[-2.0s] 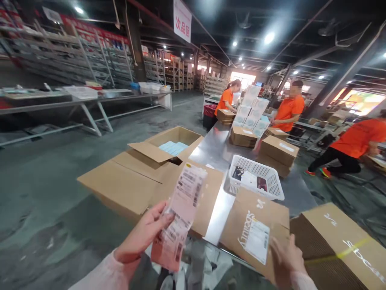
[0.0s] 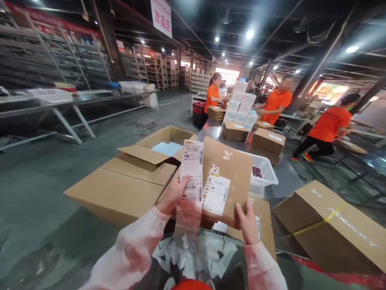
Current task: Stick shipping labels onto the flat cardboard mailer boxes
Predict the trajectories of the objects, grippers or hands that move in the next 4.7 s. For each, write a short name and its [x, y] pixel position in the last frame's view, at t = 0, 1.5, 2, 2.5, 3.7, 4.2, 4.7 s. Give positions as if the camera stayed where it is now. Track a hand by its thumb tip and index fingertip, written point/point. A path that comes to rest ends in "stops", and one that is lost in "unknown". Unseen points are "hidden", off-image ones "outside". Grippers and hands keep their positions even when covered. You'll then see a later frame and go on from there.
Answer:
strip of shipping labels: [191, 185] [173, 238] [181, 190] [201, 204] [170, 229] [183, 189] [211, 206]
flat cardboard mailer box: [222, 182] [243, 214] [243, 214] hidden hidden hidden hidden
flat cardboard mailer box: hidden [195, 182] [202, 187] [254, 218] [247, 213] [247, 213] hidden
flat cardboard mailer box: hidden hidden hidden [192, 182] [192, 182] [204, 187] [248, 212]
white shipping label: [217, 194] hidden [246, 229] hidden hidden hidden hidden
white shipping label: hidden [193, 191] [196, 189] [256, 223] [247, 219] [247, 219] hidden
white shipping label: hidden hidden hidden hidden [196, 183] [197, 189] [249, 218]
left hand: [191, 174]/[194, 178] [163, 256]/[174, 255] [183, 175]/[183, 177] [199, 209]/[200, 205] [167, 235]/[173, 235] [186, 176]/[186, 177] [206, 215]/[205, 212]
right hand: [238, 203]/[240, 195] [190, 183]/[195, 172] unknown

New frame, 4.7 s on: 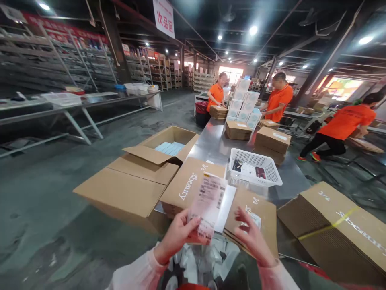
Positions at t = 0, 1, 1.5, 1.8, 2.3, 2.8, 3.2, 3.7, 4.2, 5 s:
strip of shipping labels: [207, 208] [185, 226] [166, 224] [181, 191] [192, 205] [196, 229] [187, 227] [125, 240] [179, 184] [196, 222]
flat cardboard mailer box: [192, 185] [192, 185] [192, 185] [200, 185] [254, 213] [252, 219] [252, 219] [252, 219] [252, 219] hidden
flat cardboard mailer box: hidden hidden hidden hidden [198, 184] [198, 184] [198, 184] [198, 184] [202, 187] [246, 214]
white shipping label: hidden [192, 203] [196, 184] [195, 187] [258, 221] [253, 224] [253, 224] [253, 224] [253, 224] hidden
white shipping label: hidden hidden hidden hidden hidden hidden [198, 208] [197, 186] [197, 190] [247, 221]
left hand: [201, 217]/[202, 214] [189, 220]/[192, 218] [163, 224]/[172, 227] [182, 175]/[182, 177] [188, 202]/[189, 202] [195, 216]/[188, 228] [192, 226]/[193, 218] [122, 249]/[135, 245] [184, 175]/[185, 178] [190, 224]/[191, 228]
right hand: [237, 224]/[240, 211] [194, 188]/[197, 188] [183, 202]/[182, 189] [211, 194]/[215, 190] [259, 216]/[267, 208] [196, 218]/[196, 214] [197, 190]/[197, 191] [183, 197]/[186, 184] [213, 193]/[221, 190] [201, 225]/[207, 218]

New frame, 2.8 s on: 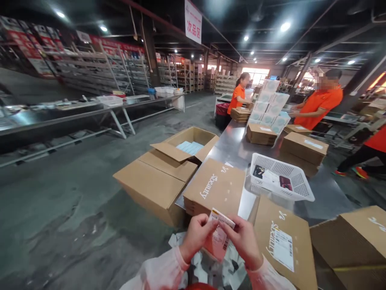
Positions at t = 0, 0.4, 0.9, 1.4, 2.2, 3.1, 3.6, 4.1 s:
strip of shipping labels: [218, 232] [208, 228] [156, 228] [201, 184] [219, 225] [206, 223] [189, 207] [208, 183]
flat cardboard mailer box: [216, 187] [216, 187] [216, 187] [222, 190] [273, 228] stops
flat cardboard mailer box: hidden hidden hidden hidden [215, 185] [215, 185] [215, 185] [242, 185]
white shipping label: hidden [217, 211] [216, 188] [217, 193] [270, 236] stops
white shipping label: hidden hidden hidden hidden hidden [211, 202] [214, 189] [236, 192]
left hand: [218, 219]/[210, 229] [214, 228]/[214, 220] [154, 235]/[163, 234] [207, 176]/[206, 179] [213, 226]/[213, 230] [212, 222]/[212, 218] [187, 218]/[193, 220] [209, 178]/[212, 182]
right hand: [220, 221]/[219, 217] [219, 193]/[219, 194] [204, 198]/[207, 185] [234, 198]/[241, 196] [223, 229]/[228, 223] [215, 189]/[216, 191] [202, 213]/[200, 198] unknown

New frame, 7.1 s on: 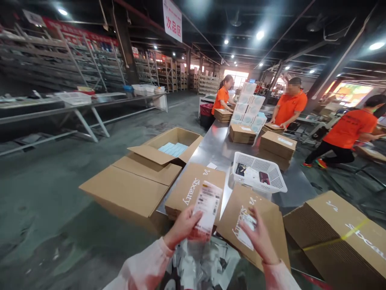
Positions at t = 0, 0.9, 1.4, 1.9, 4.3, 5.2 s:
strip of shipping labels: [206, 210] [185, 205] [176, 203] [196, 194] [210, 226] [184, 242]
flat cardboard mailer box: [250, 226] [242, 212] [242, 212] hidden hidden hidden
flat cardboard mailer box: [194, 190] [194, 190] [201, 192] [248, 209] hidden hidden
white shipping label: hidden [196, 195] [196, 195] [248, 216] hidden hidden
right hand: [244, 219]/[253, 206] [200, 180]/[204, 176] [208, 205]/[210, 201] [254, 218]/[264, 214] [206, 222]/[204, 218] [196, 185]/[203, 175]

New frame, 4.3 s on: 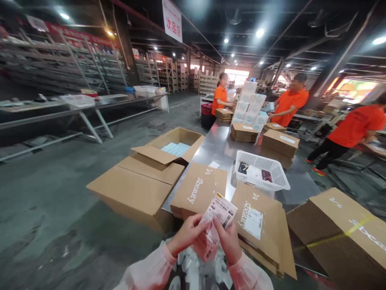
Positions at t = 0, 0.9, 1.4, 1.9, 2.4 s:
strip of shipping labels: [216, 222] [191, 237] [189, 198] [209, 204] [203, 224]
flat cardboard mailer box: [199, 190] [199, 190] [205, 190] [228, 203] [256, 219]
white shipping label: hidden [204, 194] [204, 192] [225, 204] [253, 220]
left hand: [212, 218]/[211, 220] [190, 253]/[193, 250] [189, 186]/[190, 186] [208, 205]/[209, 205] [201, 207]/[196, 218]
right hand: [212, 217]/[209, 214] [200, 183]/[207, 174] [216, 198]/[219, 197] unknown

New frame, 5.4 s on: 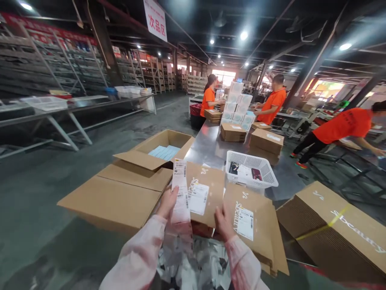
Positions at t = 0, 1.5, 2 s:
strip of shipping labels: [180, 197] [167, 240] [173, 200]
flat cardboard mailer box: [202, 194] [236, 209] [236, 209]
flat cardboard mailer box: hidden [188, 191] [193, 198]
white shipping label: [198, 198] [237, 213] [237, 213]
left hand: [178, 187]/[182, 190] [161, 256]/[170, 255] [177, 188]/[176, 189]
right hand: [219, 209]/[222, 203] [181, 199]/[186, 185] unknown

